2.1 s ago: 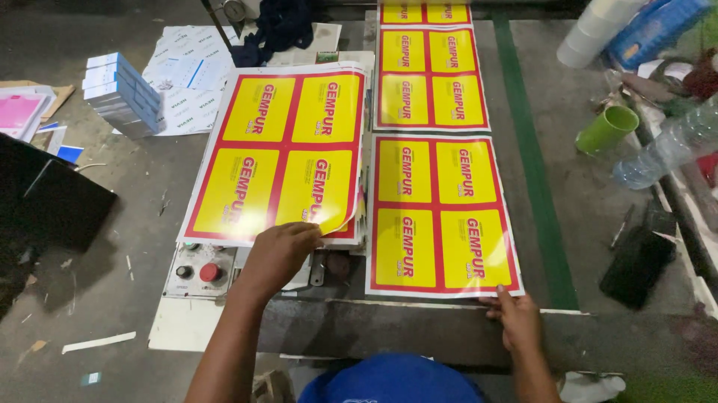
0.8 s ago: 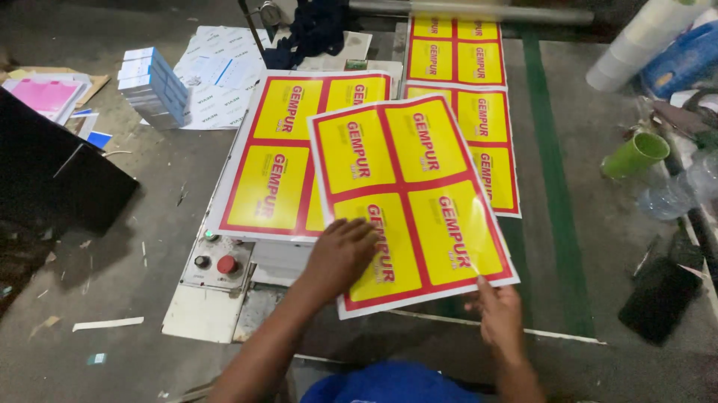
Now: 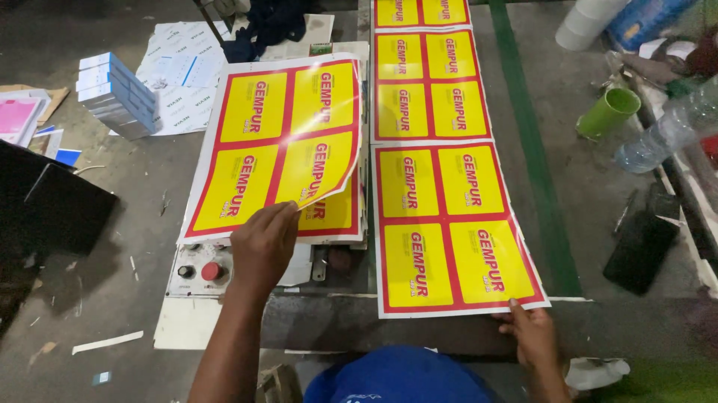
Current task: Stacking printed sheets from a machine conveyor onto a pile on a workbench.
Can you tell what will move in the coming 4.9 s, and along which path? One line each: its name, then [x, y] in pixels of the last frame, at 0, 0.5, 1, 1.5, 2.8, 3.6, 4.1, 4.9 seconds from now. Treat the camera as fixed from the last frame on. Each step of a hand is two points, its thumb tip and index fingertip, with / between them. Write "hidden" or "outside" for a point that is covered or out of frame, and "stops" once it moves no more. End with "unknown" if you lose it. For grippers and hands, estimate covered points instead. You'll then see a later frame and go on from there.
yellow and red printed sheet: [451, 226] [445, 191] [441, 57] stops
yellow and red printed sheet: [283, 146] [296, 148] [357, 178] [406, 206] [448, 212] [437, 163] [410, 21] [410, 21]
yellow and red printed sheet: hidden hidden [262, 157] [262, 157] [300, 150] [274, 152] [311, 171] [454, 222]
left hand: [299, 214]/[294, 207] [305, 218]/[300, 211] [399, 254]/[398, 241] [328, 235]/[324, 221] [305, 230]/[303, 221] [287, 221]/[282, 213] [362, 242]/[359, 231] [338, 273]/[317, 227]
right hand: [514, 300]/[510, 294] [490, 265]/[487, 264] [427, 258]/[418, 246] [480, 270]/[475, 263] [483, 291]/[481, 286] [477, 230]/[472, 231] [427, 248]/[419, 239] [514, 284]/[509, 277]

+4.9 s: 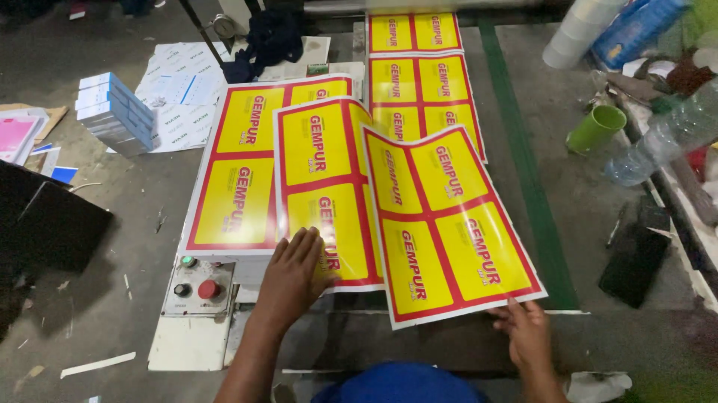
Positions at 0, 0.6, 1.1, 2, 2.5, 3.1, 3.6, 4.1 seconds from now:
yellow and red printed sheet: [449, 229] [435, 215] [414, 104] stops
yellow and red printed sheet: [325, 190] [294, 183] [292, 187] [399, 224] [450, 237] [437, 211] [420, 37] [420, 37]
yellow and red printed sheet: hidden hidden hidden [267, 161] [280, 165] [283, 167] [299, 181] [354, 206]
left hand: [336, 283]/[317, 237] [334, 285]/[315, 239] [313, 264]/[313, 248] [329, 251]/[315, 226] [314, 258]/[313, 237] [310, 259]/[311, 247] [341, 266]/[341, 250] [374, 284]/[365, 261]
right hand: [510, 295]/[505, 289] [492, 295]/[488, 291] [475, 265]/[471, 261] [484, 288]/[480, 284] [520, 317]/[518, 313] [487, 284]/[483, 284] [454, 282]/[449, 274] [444, 274]/[437, 270]

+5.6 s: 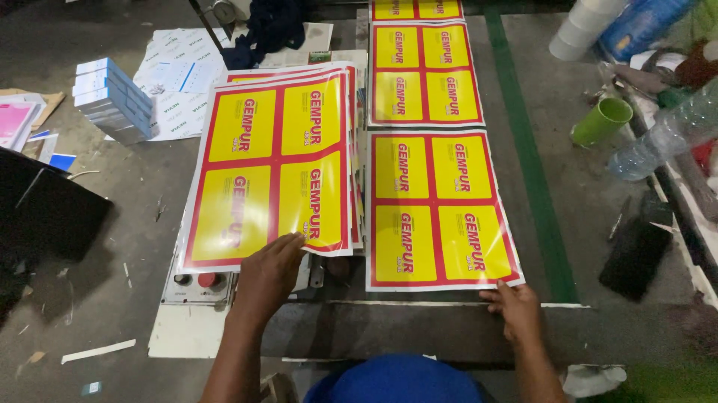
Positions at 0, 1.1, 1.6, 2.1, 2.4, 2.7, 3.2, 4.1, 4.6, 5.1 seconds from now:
yellow and red printed sheet: [439, 209] [452, 87] stops
yellow and red printed sheet: [273, 168] [254, 168] [305, 224] [412, 234] [456, 239] [447, 228] [434, 31] stops
yellow and red printed sheet: hidden hidden [204, 201] [258, 176] [275, 179] [274, 186] [268, 195] [401, 218] [463, 242] [450, 220]
yellow and red printed sheet: hidden hidden hidden hidden hidden hidden hidden [208, 150] [180, 98] [288, 186]
left hand: [301, 254]/[302, 239] [271, 235]/[270, 221] [386, 276]/[389, 254] [335, 255]/[318, 229] [323, 261]/[316, 240] [319, 257]/[316, 245] [310, 257]/[307, 245] [134, 226]/[141, 231] [208, 208]/[214, 195] [314, 263]/[317, 244]
right hand: [502, 281]/[498, 281] [465, 235]/[461, 228] [403, 260]/[395, 249] [486, 283]/[480, 275] [510, 291]/[506, 285] [494, 274]/[489, 270] [475, 242]/[469, 238] [467, 272]/[460, 268] [516, 306]/[513, 299] [498, 273]/[491, 272]

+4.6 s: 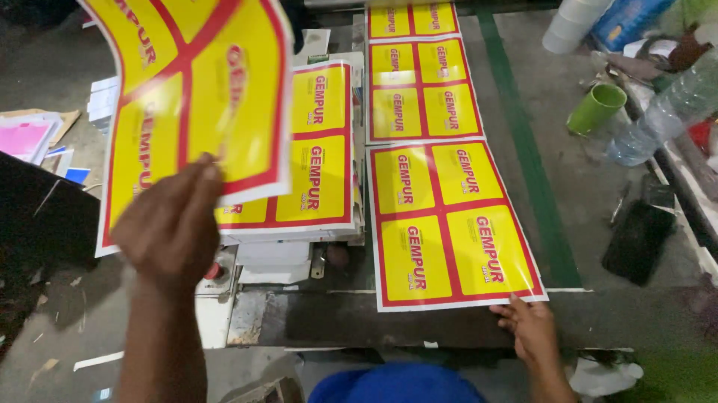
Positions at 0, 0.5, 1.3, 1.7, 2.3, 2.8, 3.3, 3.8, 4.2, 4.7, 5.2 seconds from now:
yellow and red printed sheet: [449, 222] [435, 200] [402, 27] stops
yellow and red printed sheet: [191, 101] [283, 168] [335, 181] [351, 169] [422, 201] [421, 184] [424, 136] stops
yellow and red printed sheet: hidden hidden [240, 140] [240, 140] [274, 143] [274, 150] [260, 146] [271, 116] [318, 173] [418, 172] [447, 210]
yellow and red printed sheet: hidden hidden hidden hidden hidden hidden hidden [312, 159] [311, 164] [309, 171] [285, 137]
left hand: [213, 180]/[218, 168] [313, 248]/[314, 230] [398, 275]/[396, 254] [343, 244]/[330, 221] [305, 236]/[304, 222] [312, 238]/[308, 231] [267, 195]/[258, 196] [274, 205]/[270, 199] [378, 265]/[384, 241] [349, 260]/[321, 215] [323, 256]/[293, 214]
right hand: [514, 294]/[511, 288] [494, 263]/[488, 263] [418, 269]/[408, 260] [477, 265]/[471, 260] [519, 305]/[515, 304] [491, 270]/[489, 268] [482, 279]/[479, 269] [430, 261]/[428, 246] [404, 248]/[396, 241] [480, 253]/[477, 246] [512, 278]/[509, 275]

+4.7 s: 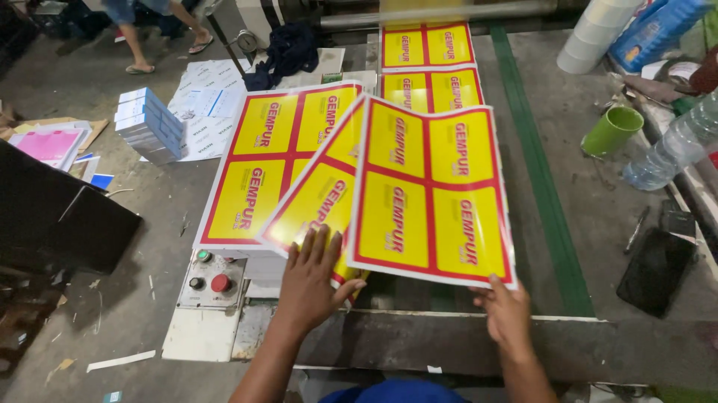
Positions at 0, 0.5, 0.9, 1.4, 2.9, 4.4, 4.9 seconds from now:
yellow and red printed sheet: [432, 190] [469, 201] [450, 180] [371, 57] stops
yellow and red printed sheet: [323, 201] [293, 169] [289, 172] [280, 176] [453, 232] [411, 25] [411, 25]
yellow and red printed sheet: [269, 157] [269, 157] [269, 157] [269, 157] [283, 165] [360, 189] [433, 217]
left hand: [359, 278]/[331, 231] [332, 272]/[304, 229] [323, 262]/[321, 243] [308, 252]/[307, 237] [306, 250]/[307, 236] [394, 340]/[399, 301] [347, 373]/[347, 307]
right hand: [494, 276]/[490, 268] [526, 303]/[522, 299] [512, 279]/[508, 277] [506, 254]/[501, 252] [534, 313]/[533, 309] [456, 268]/[451, 262] [525, 303]/[525, 299]

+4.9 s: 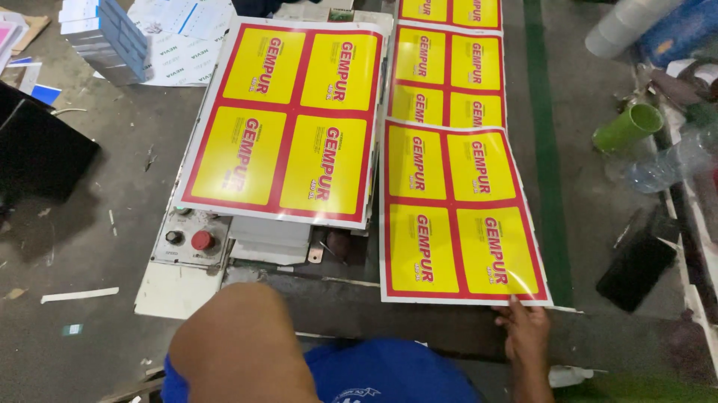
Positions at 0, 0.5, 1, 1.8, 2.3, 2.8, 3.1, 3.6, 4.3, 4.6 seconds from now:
yellow and red printed sheet: [458, 213] [467, 213] [464, 186] [553, 20] stops
yellow and red printed sheet: [289, 114] [289, 114] [289, 114] [296, 117] [300, 123] [392, 160] [469, 190] [473, 199] [499, 141] [499, 141]
yellow and red printed sheet: hidden hidden hidden hidden hidden [254, 117] [291, 122] [297, 131] [283, 128] [334, 166]
left hand: outside [349, 108]/[351, 87] [546, 297]/[560, 203] [314, 232]/[309, 207] [333, 212]/[334, 202] [369, 243]/[366, 221] [331, 241]/[321, 211] [319, 235]/[318, 226] [303, 213]/[301, 203] [389, 262]/[389, 246]
right hand: [512, 295]/[512, 290] [515, 301]/[515, 296] [502, 271]/[502, 266] [483, 247]/[480, 238] [427, 246]/[422, 234] [449, 250]/[445, 240] [496, 279]/[492, 272] [488, 280]/[484, 275] [454, 262]/[448, 254] [407, 266]/[399, 254]

